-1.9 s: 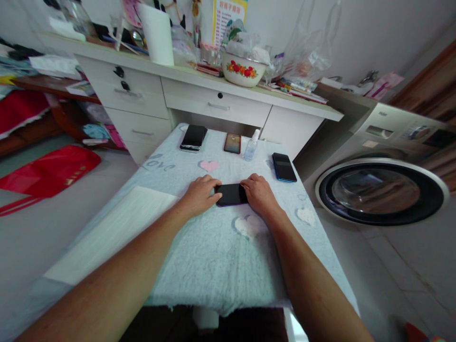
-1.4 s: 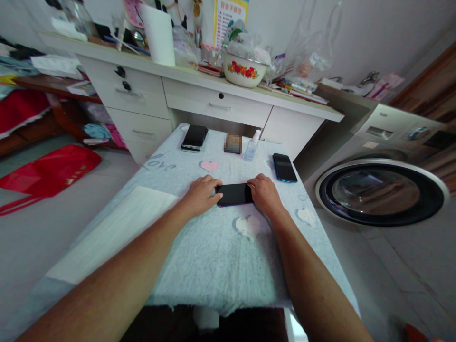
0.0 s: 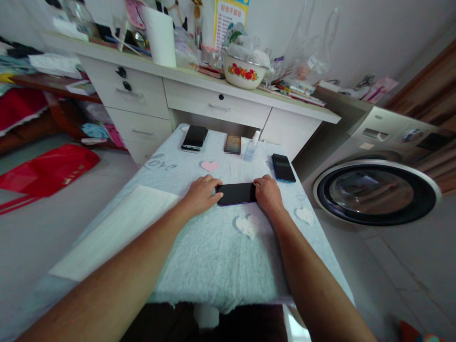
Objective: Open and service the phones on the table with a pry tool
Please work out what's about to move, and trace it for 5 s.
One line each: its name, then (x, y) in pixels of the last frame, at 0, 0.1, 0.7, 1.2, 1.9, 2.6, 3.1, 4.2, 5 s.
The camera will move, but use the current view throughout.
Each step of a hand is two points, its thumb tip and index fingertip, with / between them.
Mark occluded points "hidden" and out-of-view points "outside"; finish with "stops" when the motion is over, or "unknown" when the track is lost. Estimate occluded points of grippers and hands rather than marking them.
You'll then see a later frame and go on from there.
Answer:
right hand: (258, 183)/(253, 184) (258, 183)/(253, 184) (259, 185)/(253, 184) (261, 189)/(256, 190) (258, 186)/(254, 186) (262, 192)/(258, 192) (263, 192)/(258, 193) (261, 189)/(257, 189) (269, 199)/(261, 200)

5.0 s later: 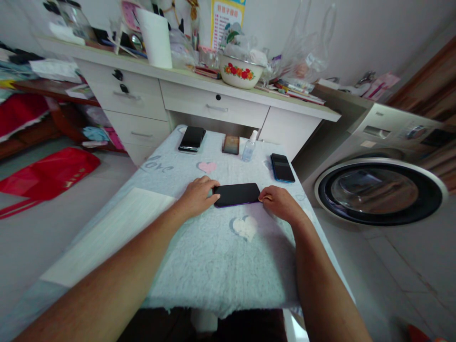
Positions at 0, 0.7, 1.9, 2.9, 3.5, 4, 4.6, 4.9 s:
small orange pry tool: (264, 199) (263, 199) (260, 200) (236, 205) (224, 209) (230, 207) (224, 208) (225, 202)
left hand: (218, 195)/(220, 188) (218, 196)/(220, 188) (217, 194)/(220, 187) (214, 193)/(220, 187) (212, 193)/(221, 188) (212, 192)/(221, 188) (206, 192)/(219, 183) (206, 191)/(218, 183)
right hand: (267, 199)/(259, 201) (266, 200)/(258, 201) (261, 201)/(255, 204) (236, 204)/(229, 207) (222, 207)/(216, 210) (229, 206)/(221, 209) (221, 206)/(218, 210) (218, 199)/(215, 203)

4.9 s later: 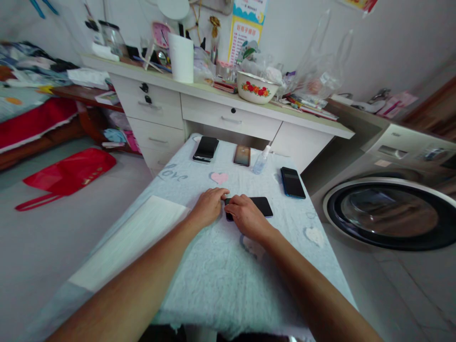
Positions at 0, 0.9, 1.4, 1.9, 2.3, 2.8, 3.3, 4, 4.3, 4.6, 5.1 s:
black phone with purple edge: (252, 205) (244, 207) (243, 208) (245, 207) (248, 207) (248, 207) (248, 208) (248, 202) (246, 202) (246, 206) (247, 212)
small orange pry tool: (236, 215) (236, 201) hidden hidden hidden hidden hidden hidden hidden hidden (266, 212)
left hand: (218, 202)/(229, 194) (221, 198)/(227, 196) (221, 198)/(228, 198) (223, 199)/(228, 199) (235, 215)/(230, 196) (230, 224)/(229, 197) (230, 221)/(229, 201) (230, 210)/(231, 189) (231, 203)/(231, 187) (230, 198)/(229, 188) (234, 197)/(232, 190)
right hand: (230, 211)/(226, 215) (238, 202)/(231, 201) (251, 200)/(244, 200) (263, 199)/(255, 199) (275, 197)/(268, 199) (272, 201)/(270, 202) (267, 200)/(263, 197) (270, 199)/(269, 204) (266, 205)/(266, 209) (262, 210)/(261, 213) (257, 215)/(257, 216)

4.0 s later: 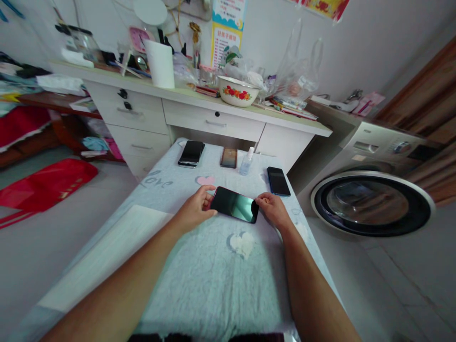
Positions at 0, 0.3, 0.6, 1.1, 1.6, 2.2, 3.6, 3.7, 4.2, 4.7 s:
black phone with purple edge: (234, 204) (232, 204) (232, 208) (233, 214) (235, 206) (236, 201) (271, 186) (276, 185) (281, 182) (280, 180)
small orange pry tool: hidden hidden hidden (251, 212) (257, 218) (259, 220) hidden hidden hidden hidden
left hand: (216, 213)/(216, 193) (216, 206)/(216, 190) (215, 201)/(214, 191) (218, 200)/(217, 193) (228, 209)/(225, 209) (230, 212)/(227, 208) (263, 191)/(264, 189) (267, 189)/(269, 187) (274, 184)/(274, 182) (273, 181)/(272, 180)
right hand: (256, 200)/(256, 204) (252, 205)/(253, 209) (248, 211)/(248, 213) (243, 216)/(243, 217) (246, 206)/(248, 208) (248, 204)/(249, 206) (280, 188)/(277, 193) (285, 187)/(281, 191) (292, 185)/(288, 188) (289, 183)/(288, 185)

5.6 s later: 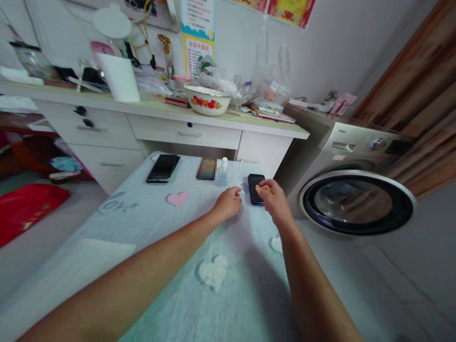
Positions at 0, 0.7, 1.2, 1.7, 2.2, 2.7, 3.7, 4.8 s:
black smartphone: (163, 167) (163, 167) (157, 170) (151, 173) (182, 214) (201, 238) (208, 240) (210, 242)
small orange pry tool: (259, 189) (217, 218) (218, 219) (218, 219) (222, 216) (220, 216) (222, 218) (217, 222)
left hand: (238, 199)/(241, 192) (172, 183)/(150, 176) unknown
right hand: (260, 189)/(258, 187) (223, 223)/(214, 218) (223, 224)/(215, 219) (222, 223)/(215, 219) (225, 219)/(218, 215) (221, 218)/(216, 215) (221, 219)/(215, 218) (217, 222)/(210, 223)

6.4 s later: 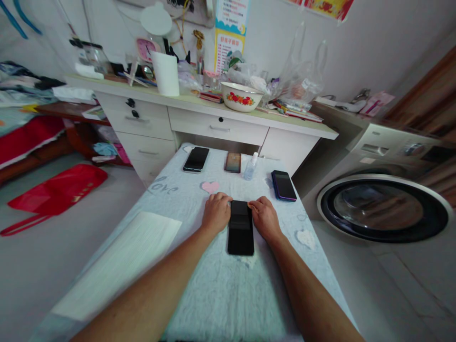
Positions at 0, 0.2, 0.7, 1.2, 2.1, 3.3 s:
small orange pry tool: (252, 206) (251, 206) hidden hidden (255, 208) (258, 219)
right hand: (252, 206)/(247, 207) (251, 205)/(246, 207) (240, 203)/(237, 205) (239, 203)/(233, 203) (255, 207)/(249, 207) (254, 208)/(250, 208)

